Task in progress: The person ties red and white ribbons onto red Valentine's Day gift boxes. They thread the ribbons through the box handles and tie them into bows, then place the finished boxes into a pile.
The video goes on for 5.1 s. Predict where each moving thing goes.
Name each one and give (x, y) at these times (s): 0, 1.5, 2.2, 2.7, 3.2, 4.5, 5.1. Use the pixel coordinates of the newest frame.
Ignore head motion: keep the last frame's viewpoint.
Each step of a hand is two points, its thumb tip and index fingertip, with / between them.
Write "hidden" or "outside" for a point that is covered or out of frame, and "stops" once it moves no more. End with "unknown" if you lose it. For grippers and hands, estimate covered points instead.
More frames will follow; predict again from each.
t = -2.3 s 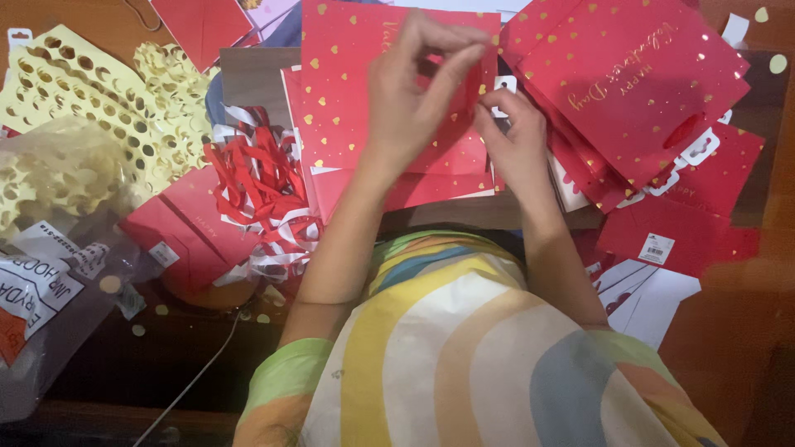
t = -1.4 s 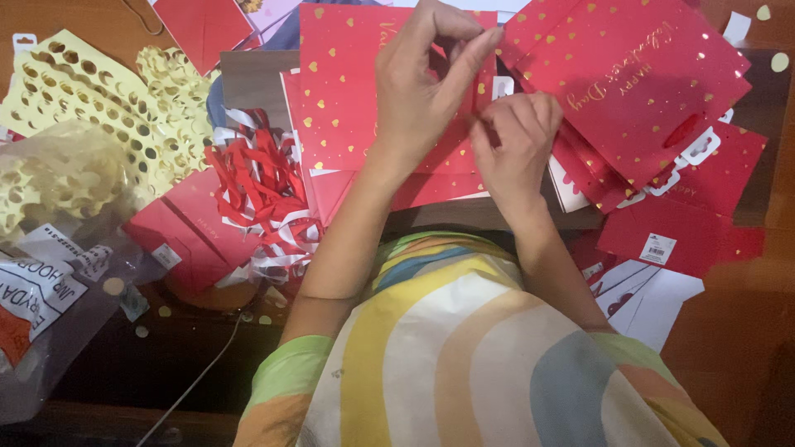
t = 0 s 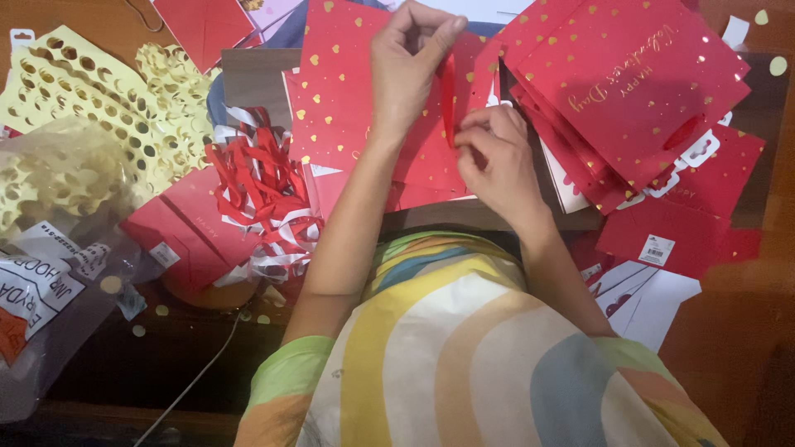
red Valentine's gift bag with gold hearts: (397, 93) (391, 93) (396, 97) (401, 101) (400, 101) (426, 84) (402, 73)
red ribbon: (448, 99) (456, 122) (450, 116) (472, 109) (499, 87) hidden (484, 65)
left hand: (459, 20)/(450, 27) (459, 89)/(451, 73) (443, 72)/(454, 52) (464, 112)/(476, 71) (480, 141)/(472, 86) (461, 163)/(475, 127) (420, 123)/(427, 82)
right hand: (465, 151)/(462, 143) (490, 99)/(481, 82) (504, 73)/(506, 69) (542, 64)/(535, 60) (554, 67)/(546, 61) (458, 159)/(461, 142) (506, 155)/(494, 146)

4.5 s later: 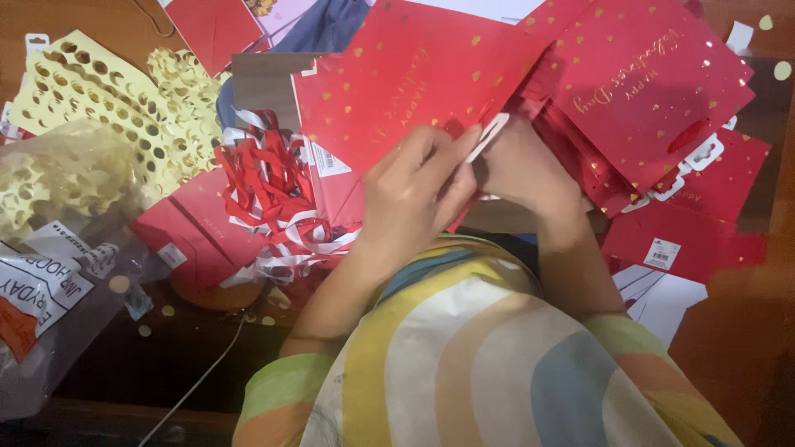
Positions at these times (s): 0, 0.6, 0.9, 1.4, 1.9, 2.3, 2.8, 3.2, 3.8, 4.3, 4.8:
red Valentine's gift bag with gold hearts: (429, 87) (405, 77) (420, 77) (412, 76) (464, 101) (446, 82) (455, 78) (616, 83) (627, 70) stops
bunch of red and white ribbons: (267, 184) (267, 184) (267, 184) (267, 184) (267, 184) (267, 184) (267, 184) (267, 184) (267, 184) (263, 162) (363, 124)
red ribbon: hidden (485, 68) (487, 77) (491, 89) (509, 94) (526, 98) (528, 113) (698, 108) (681, 108) stops
left hand: (463, 165)/(476, 129) (423, 125)/(429, 85) (447, 154)/(461, 114) (430, 139)/(442, 96) (461, 184)/(486, 150) (438, 156)/(456, 110) (527, 197)/(540, 166) outside/(438, 430) (280, 158)/(272, 143) (282, 142)/(272, 123) (429, 143)/(421, 96)
right hand: (461, 161)/(464, 144) (508, 157)/(496, 148) (468, 185)/(459, 169) (509, 153)/(480, 133) (474, 179)/(479, 171) (593, 172)/(570, 145) (545, 134)/(571, 85) (714, 120)/(779, 77) (392, 140)/(399, 72) (391, 133)/(395, 78) (467, 96)/(465, 67)

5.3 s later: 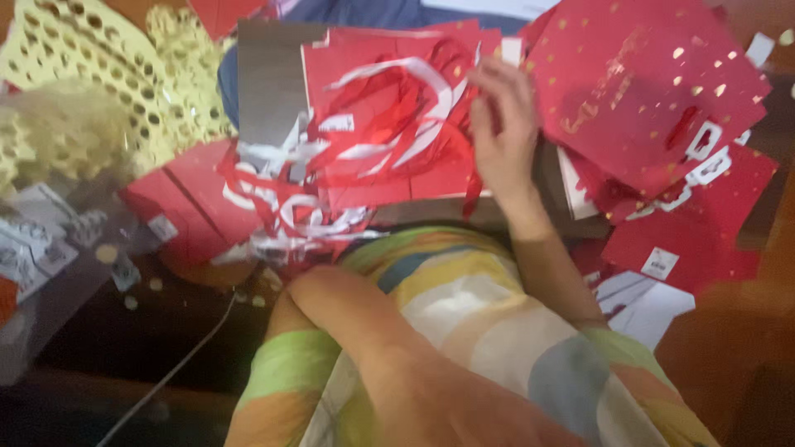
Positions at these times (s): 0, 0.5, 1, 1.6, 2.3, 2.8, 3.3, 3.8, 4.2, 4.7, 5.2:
red Valentine's gift bag with gold hearts: (400, 118) (400, 118) (400, 118) (400, 118) (394, 111) (393, 95) (391, 96) (390, 96) (391, 95) (396, 100) (397, 100)
bunch of red and white ribbons: (391, 118) (355, 130) (377, 131) (322, 131) stops
red ribbon: hidden hidden (476, 164) (515, 153) (489, 177) (469, 195) (466, 193) (465, 199) (451, 155) (448, 79) (442, 79)
left hand: outside/(500, 446) (478, 107)/(479, 82) (494, 88)/(504, 56) (494, 179)/(469, 103) (485, 153)/(471, 96) (433, 117)/(437, 65) (448, 122)/(450, 93) (450, 132)/(448, 124) (444, 112)/(436, 113) (412, 29)/(408, 31) (396, 10)/(396, 19)
right hand: (480, 103)/(475, 80) (434, 121)/(442, 104) (503, 131)/(497, 116) (542, 104)/(544, 95) (504, 107)/(506, 97) (477, 122)/(482, 114) (462, 132)/(468, 125) (471, 134)/(479, 111) (464, 133)/(490, 74) (462, 137)/(469, 111) (462, 141)/(470, 96)

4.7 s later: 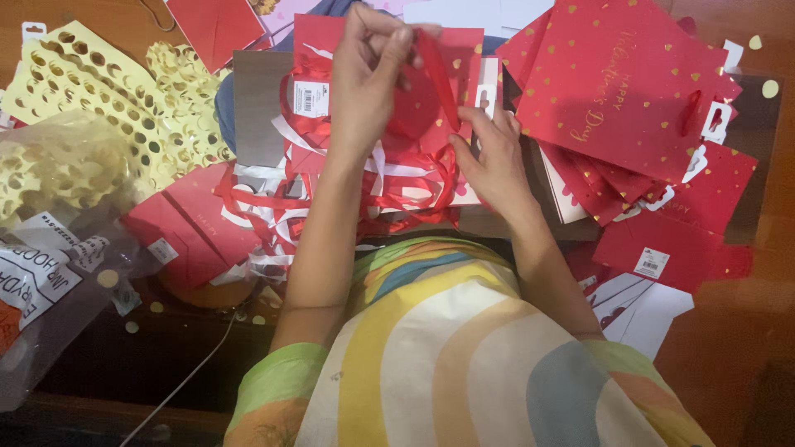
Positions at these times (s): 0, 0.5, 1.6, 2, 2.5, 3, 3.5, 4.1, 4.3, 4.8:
red ribbon: (439, 81) (432, 81) (435, 121) (431, 122) (429, 123) (425, 93) (432, 99) (455, 97) (459, 95) (466, 92)
left hand: (403, 32)/(399, 35) (387, 13)/(387, 23) (437, 71)/(439, 64) (436, 73)/(438, 68) (446, 66)/(438, 60) (414, 45)/(431, 48) (433, 62)/(444, 56) (446, 109)/(465, 70) (451, 112)/(467, 73) (454, 115)/(464, 61)
right hand: (453, 138)/(459, 113) (454, 142)/(460, 98) (492, 89)/(491, 55) (480, 76)/(464, 58) (466, 86)/(455, 60) (460, 80)/(468, 69) (482, 66)/(485, 63) (507, 56)/(505, 55) (517, 55)/(514, 52) (542, 54)/(538, 50)

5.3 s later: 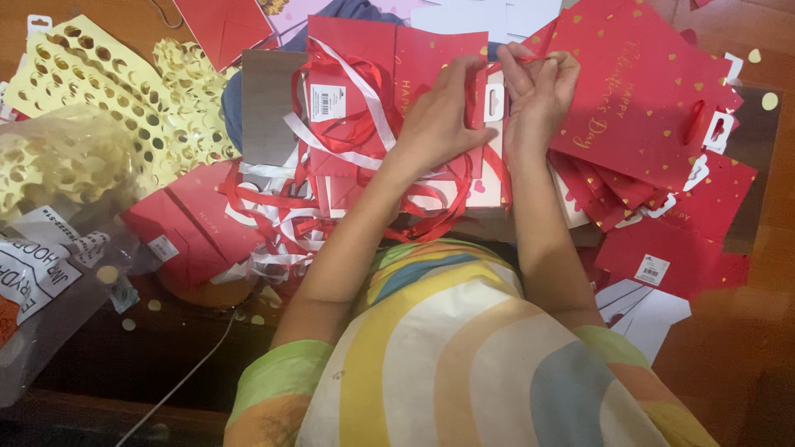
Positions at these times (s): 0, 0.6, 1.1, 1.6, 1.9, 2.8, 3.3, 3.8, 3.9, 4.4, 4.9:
red Valentine's gift bag with gold hearts: (397, 99) (396, 94) (417, 105) (437, 113) (483, 107) (432, 65) (410, 72) (415, 72) stops
red ribbon: (478, 89) (475, 149) hidden hidden hidden hidden (485, 38) (497, 61) (498, 61) (508, 57) (507, 58)
red ribbon: hidden hidden hidden hidden hidden hidden (408, 190) (411, 192) (413, 193) (448, 147) (450, 159)
left hand: (492, 130)/(476, 59) (462, 119)/(466, 50) (465, 145)/(488, 72) (464, 151)/(485, 114) (428, 119)/(441, 96) (505, 106)/(481, 61) (474, 92)/(463, 70) (460, 87)/(454, 89) (460, 86)/(454, 89) (469, 90)/(465, 94) (472, 92)/(466, 96)
right hand: (555, 60)/(550, 56) (494, 139)/(479, 148) (468, 158)/(473, 152) (498, 134)/(506, 94) (554, 118)/(580, 103) (505, 125)/(527, 85) (458, 167)/(461, 156) (424, 185)/(429, 179) (434, 185)/(437, 183) (489, 94)/(495, 87) (484, 111)/(487, 103)

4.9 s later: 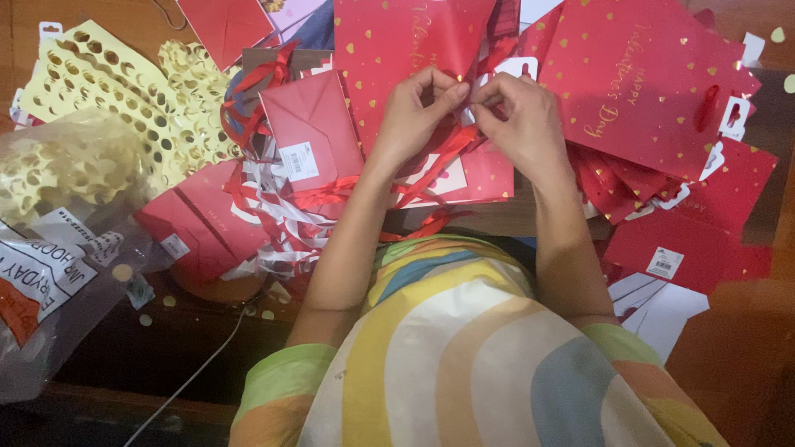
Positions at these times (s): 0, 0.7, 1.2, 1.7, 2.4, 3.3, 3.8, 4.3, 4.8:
red Valentine's gift bag with gold hearts: (410, 68) (410, 70) (413, 71) (424, 73) (420, 81) (417, 86) stops
red ribbon: (445, 159) (458, 158) (470, 157) (480, 104) (459, 65) (462, 119) (457, 122) (462, 120) (466, 84)
left hand: (464, 89)/(459, 94) (463, 102)/(468, 96) (472, 102)/(473, 94) (452, 60)/(449, 55) outside (474, 59)/(486, 47) (476, 63)/(469, 37) (484, 56)/(483, 41) (437, 20)/(477, 38)
right hand: (477, 109)/(481, 100) (485, 106)/(487, 101) (490, 101)/(494, 88) (481, 119)/(488, 83) (479, 141)/(486, 86) (492, 103)/(511, 53) (487, 109)/(496, 61) (496, 69)/(488, 59) (526, 51)/(520, 51)

